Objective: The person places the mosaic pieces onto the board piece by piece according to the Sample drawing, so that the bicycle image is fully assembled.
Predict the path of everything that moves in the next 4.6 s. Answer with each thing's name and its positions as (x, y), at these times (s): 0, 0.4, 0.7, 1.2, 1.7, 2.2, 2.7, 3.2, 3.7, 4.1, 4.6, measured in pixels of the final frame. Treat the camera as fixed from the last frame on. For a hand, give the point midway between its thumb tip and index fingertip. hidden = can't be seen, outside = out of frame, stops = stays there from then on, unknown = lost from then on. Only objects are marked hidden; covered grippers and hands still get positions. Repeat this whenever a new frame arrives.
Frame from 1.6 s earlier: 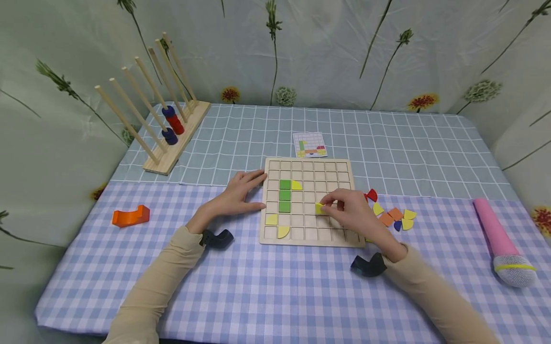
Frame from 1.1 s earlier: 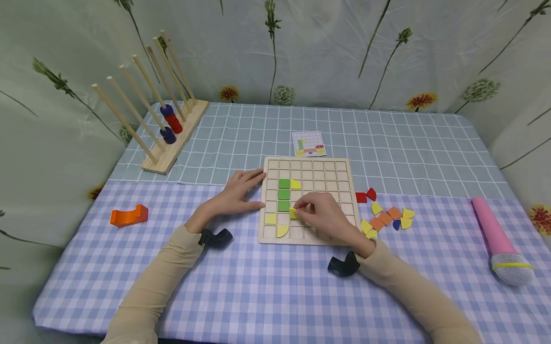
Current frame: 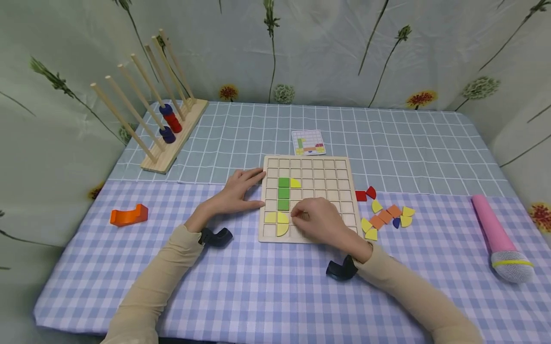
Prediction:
yellow quarter-circle piece: (371, 234) (371, 234) (371, 234) (371, 234) (370, 233) (371, 237) (364, 235) (324, 230) (286, 232) (269, 230) (270, 229)
right hand: (291, 219) (324, 225) (351, 231) (373, 242) (368, 237) (371, 242) (364, 237) (323, 232) (285, 233) (269, 230) (268, 229)

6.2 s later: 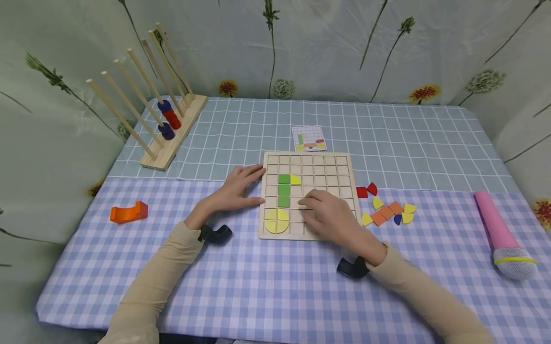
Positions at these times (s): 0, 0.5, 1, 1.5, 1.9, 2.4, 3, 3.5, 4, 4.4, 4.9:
orange square piece: (378, 218) (378, 218) (378, 218) (378, 220) (377, 220) (368, 216) (324, 215) (302, 215) (295, 215) stops
right hand: (298, 209) (341, 205) (374, 217) (377, 223) (379, 223) (366, 218) (322, 217) (299, 216) (290, 217) (306, 214) (352, 215)

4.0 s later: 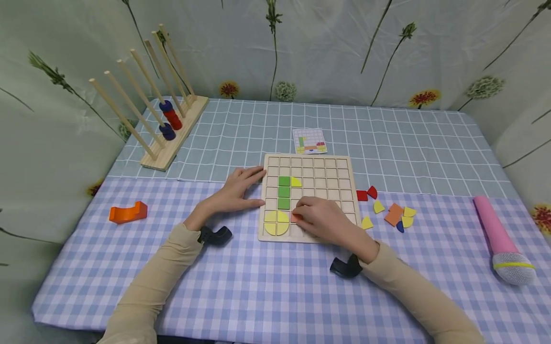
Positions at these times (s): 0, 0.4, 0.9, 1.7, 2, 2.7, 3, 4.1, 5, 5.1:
orange square piece: (392, 218) (392, 218) (392, 219) (392, 220) (392, 218) (378, 221) (366, 222) (312, 217) stops
right hand: (291, 219) (307, 217) (352, 217) (389, 224) (389, 223) (374, 224) (362, 224) (306, 218) (312, 217) (325, 215)

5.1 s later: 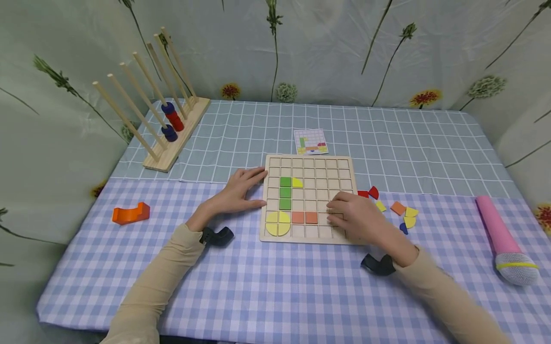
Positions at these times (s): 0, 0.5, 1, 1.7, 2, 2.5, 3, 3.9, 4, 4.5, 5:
orange square piece: (399, 208) (399, 208) (399, 208) (398, 207) (396, 207) (385, 206) (361, 211) (329, 219) stops
right hand: (326, 215) (376, 209) (401, 211) (399, 212) (397, 211) (384, 210) (361, 213) (327, 220) (326, 220) (321, 219) (337, 209)

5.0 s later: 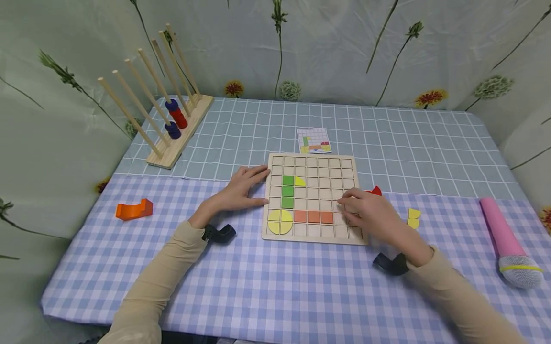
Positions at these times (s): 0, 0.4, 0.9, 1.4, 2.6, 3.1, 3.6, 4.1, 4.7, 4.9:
red quarter-circle piece: (377, 190) (377, 190) (377, 192) (376, 191) (350, 200) (340, 205) stops
right hand: (339, 209) (371, 196) (377, 195) (374, 194) (346, 203) (337, 206) (335, 208) (332, 208) (338, 207) (340, 206)

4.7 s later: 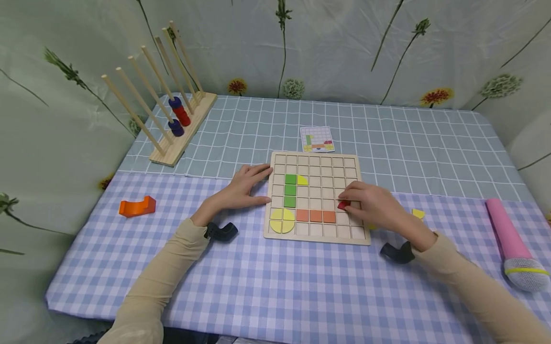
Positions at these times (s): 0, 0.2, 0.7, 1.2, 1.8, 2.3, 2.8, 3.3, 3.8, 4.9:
red square piece: hidden hidden hidden (368, 195) (369, 196) (373, 198) (362, 205) (355, 206) stops
right hand: (341, 206) (343, 206) (342, 207) (367, 193) (371, 198) (375, 201) (363, 208) (355, 207) (369, 218) (373, 225)

